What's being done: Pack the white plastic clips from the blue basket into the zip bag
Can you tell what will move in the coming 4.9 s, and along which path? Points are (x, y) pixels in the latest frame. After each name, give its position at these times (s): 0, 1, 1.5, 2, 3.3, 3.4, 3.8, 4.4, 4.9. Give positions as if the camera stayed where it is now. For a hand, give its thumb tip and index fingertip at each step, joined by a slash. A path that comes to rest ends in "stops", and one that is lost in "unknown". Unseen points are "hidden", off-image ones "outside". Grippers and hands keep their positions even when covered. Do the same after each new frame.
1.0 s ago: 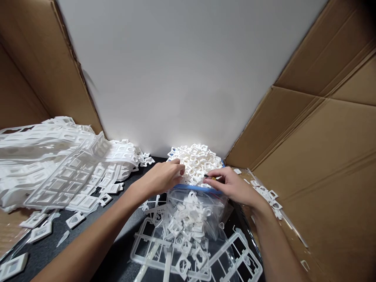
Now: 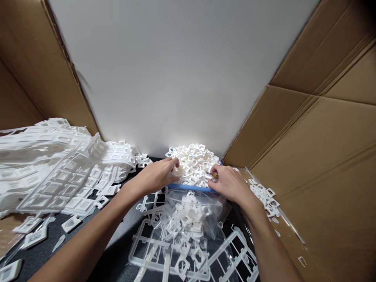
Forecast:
left hand: (178, 177)/(177, 170) (177, 176)/(180, 175) (177, 172)/(178, 174) (185, 170)/(184, 171) (196, 170)/(196, 169) (196, 169)/(196, 168) (190, 162)/(195, 163) (192, 165)/(201, 166) (189, 174)/(199, 166)
right hand: (212, 179)/(212, 177) (210, 179)/(211, 174) (217, 177)/(215, 173) (206, 187)/(205, 182) (204, 172)/(199, 172) (205, 172)/(200, 173) (209, 171)/(203, 171) (214, 172)/(208, 171) (214, 175)/(209, 172)

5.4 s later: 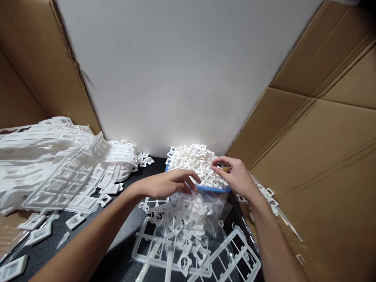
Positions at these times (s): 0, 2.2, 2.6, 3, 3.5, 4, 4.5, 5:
clear zip bag with red seal: (191, 226) (198, 230) (192, 230) (189, 241) (187, 242) (193, 226) stops
yellow and black craft knife: (224, 168) (251, 178) (233, 173) (228, 186) (235, 173) (241, 162) (237, 164) (232, 166)
left hand: (187, 190)/(202, 186) (181, 166)/(177, 171) (178, 171)/(179, 169) (175, 204)/(187, 207) (180, 210)/(172, 212) (182, 150)/(186, 160) (182, 178)/(181, 172) (177, 180)/(174, 178)
right hand: (210, 169)/(210, 168) (238, 182)/(246, 187) (223, 175)/(220, 171) (217, 202)/(217, 203) (214, 202)/(222, 208) (228, 161)/(225, 168) (211, 177)/(213, 177) (218, 165)/(218, 160)

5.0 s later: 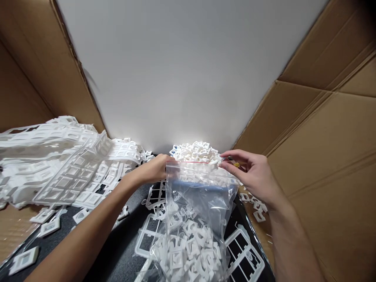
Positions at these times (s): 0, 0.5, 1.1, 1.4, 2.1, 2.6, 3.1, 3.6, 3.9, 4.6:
clear zip bag with red seal: (194, 223) (194, 223) (193, 224) (192, 226) (190, 227) (190, 227) (190, 227) (190, 227) (190, 228) (190, 231)
yellow and black craft knife: (236, 164) (235, 171) (245, 163) (251, 158) (241, 166) (236, 170) (223, 165) (223, 161) (221, 164) (215, 169)
left hand: (179, 178)/(176, 175) (176, 149)/(172, 152) (189, 171)/(188, 171) (195, 177)/(191, 179) (173, 161)/(174, 162) (177, 171)/(177, 171) (183, 172)/(178, 170) (182, 159)/(179, 159) (186, 165)/(183, 164) (186, 181)/(185, 179)
right hand: (221, 162)/(221, 158) (219, 171)/(223, 173) (217, 182)/(222, 183) (229, 157)/(229, 158) (218, 184)/(222, 184) (228, 172)/(228, 173) (217, 164)/(211, 163) (214, 160)/(211, 163) (212, 162)/(210, 164) (207, 169)/(202, 167)

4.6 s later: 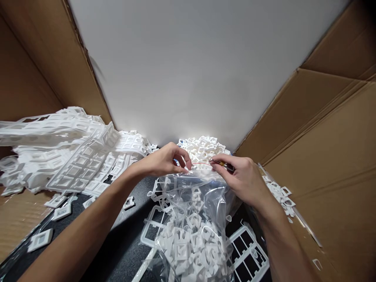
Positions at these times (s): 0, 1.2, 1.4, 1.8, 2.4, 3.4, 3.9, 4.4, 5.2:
yellow and black craft knife: (223, 164) (234, 171) (235, 174) (241, 167) (242, 157) (228, 169) (236, 166) (232, 166) (224, 164)
left hand: (192, 175)/(191, 173) (183, 166)/(181, 163) (185, 166)/(180, 165) (185, 153)/(180, 159) (195, 173)/(192, 178) (189, 183)/(191, 179) (185, 162)/(191, 150) (186, 161)/(183, 158) (193, 160)/(191, 163)
right hand: (214, 164)/(209, 161) (228, 176)/(223, 172) (227, 177)/(231, 180) (230, 167)/(232, 167) (230, 156)/(227, 150) (217, 168)/(214, 167) (227, 170)/(228, 167) (230, 169)/(230, 168) (214, 162)/(210, 164)

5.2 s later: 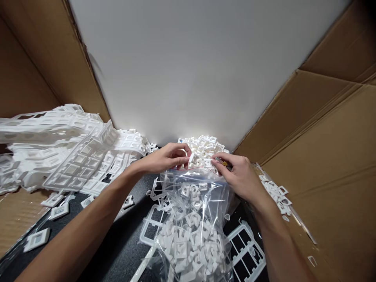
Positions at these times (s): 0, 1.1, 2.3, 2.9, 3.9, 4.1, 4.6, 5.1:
yellow and black craft knife: (223, 163) (240, 163) hidden (248, 159) (222, 168) (230, 162) (232, 163) (234, 166)
left hand: (193, 159)/(191, 162) (201, 174)/(191, 184) (211, 206)/(213, 213) (209, 199)/(213, 207) (197, 211)/(193, 221) (187, 201)/(195, 210) (198, 209)/(207, 220) (197, 211)/(210, 222)
right hand: (213, 161)/(210, 163) (221, 166)/(228, 173) (213, 166)/(216, 165) (223, 158)/(222, 158) (216, 170)/(214, 167) (221, 161)/(220, 162) (216, 163)/(212, 158) (225, 167)/(223, 163)

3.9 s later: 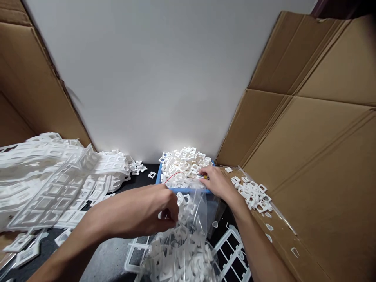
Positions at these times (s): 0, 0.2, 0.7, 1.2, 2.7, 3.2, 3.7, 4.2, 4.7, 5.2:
clear zip bag with red seal: (182, 237) (184, 237) (182, 240) (183, 239) (185, 241) (185, 243) (184, 246) (184, 248) (186, 248) (184, 245)
yellow and black craft knife: (205, 177) (210, 171) (206, 172) (214, 173) (222, 167) (215, 169) (209, 169) hidden hidden hidden
left hand: (177, 225)/(174, 236) (168, 217)/(176, 224) (178, 222)/(187, 231) (177, 225)/(189, 233) (179, 219)/(179, 236) unknown
right hand: (200, 180)/(198, 177) (202, 171)/(202, 171) (192, 174)/(189, 170) (207, 176)/(205, 172) (207, 172)/(209, 167) (204, 170)/(203, 165) (198, 169)/(199, 167) (194, 174)/(188, 172) (212, 161)/(207, 165) (211, 184)/(210, 179)

